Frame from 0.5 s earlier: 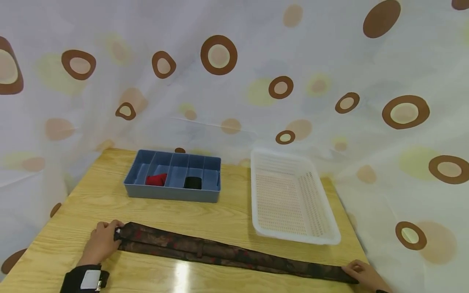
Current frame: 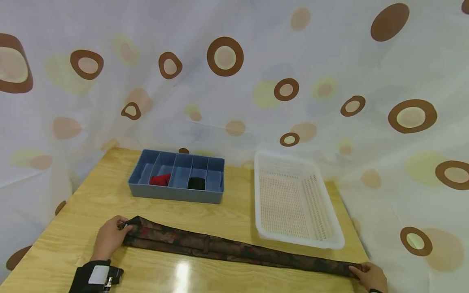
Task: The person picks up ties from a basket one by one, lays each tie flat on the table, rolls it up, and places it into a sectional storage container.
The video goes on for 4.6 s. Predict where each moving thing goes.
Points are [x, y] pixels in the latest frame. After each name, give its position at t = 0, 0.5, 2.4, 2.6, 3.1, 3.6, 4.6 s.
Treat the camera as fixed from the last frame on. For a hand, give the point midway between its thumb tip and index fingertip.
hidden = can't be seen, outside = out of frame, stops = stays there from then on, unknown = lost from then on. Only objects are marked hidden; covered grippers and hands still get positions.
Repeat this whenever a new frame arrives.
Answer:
dark brown floral tie: [240, 252] [243, 252] [253, 254] [249, 254] [249, 255] [242, 254] [250, 256]
left hand: [139, 222] [156, 227] unknown

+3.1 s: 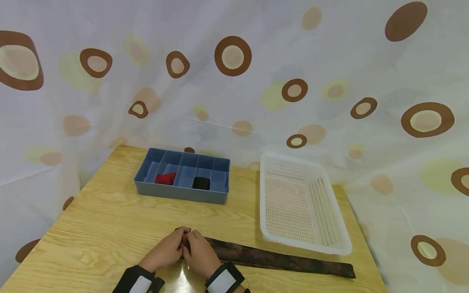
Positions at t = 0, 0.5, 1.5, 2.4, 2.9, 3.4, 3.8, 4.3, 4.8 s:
dark brown floral tie: [253, 257] [245, 256] [253, 259] [258, 264] [252, 267] [265, 270] [219, 258] [222, 261] [234, 265]
left hand: [194, 235] [187, 233] [203, 237] [219, 240] [216, 245] [234, 258] [219, 244] [226, 250] [235, 251]
right hand: [192, 238] [193, 244] [214, 251] [220, 253] [222, 258] [233, 252] [225, 259] [230, 263] [235, 260]

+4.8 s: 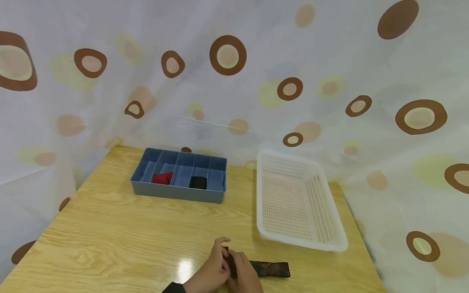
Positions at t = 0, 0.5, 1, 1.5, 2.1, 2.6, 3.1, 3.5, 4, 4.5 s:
dark brown floral tie: [231, 264] [220, 259] [234, 270] [234, 265] [225, 264] [228, 265] [237, 265] [227, 258] [201, 232] [193, 224]
left hand: [233, 249] [219, 245] [241, 259] [229, 250] [231, 259] [237, 260] [241, 258] [235, 249] [210, 219] [198, 209]
right hand: [232, 258] [231, 261] [243, 261] [241, 266] [235, 261] [234, 257] [239, 260] [229, 252] [208, 218] [198, 214]

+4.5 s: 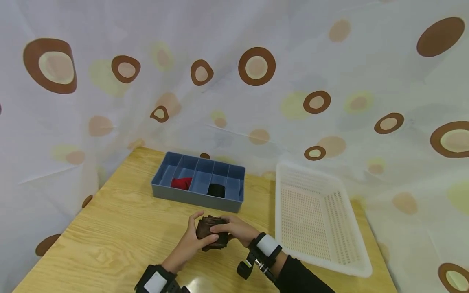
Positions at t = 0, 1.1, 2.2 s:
dark brown floral tie: [212, 232] [204, 172] [198, 183]
left hand: [217, 217] [195, 196] [195, 197]
right hand: [217, 223] [213, 166] [203, 178]

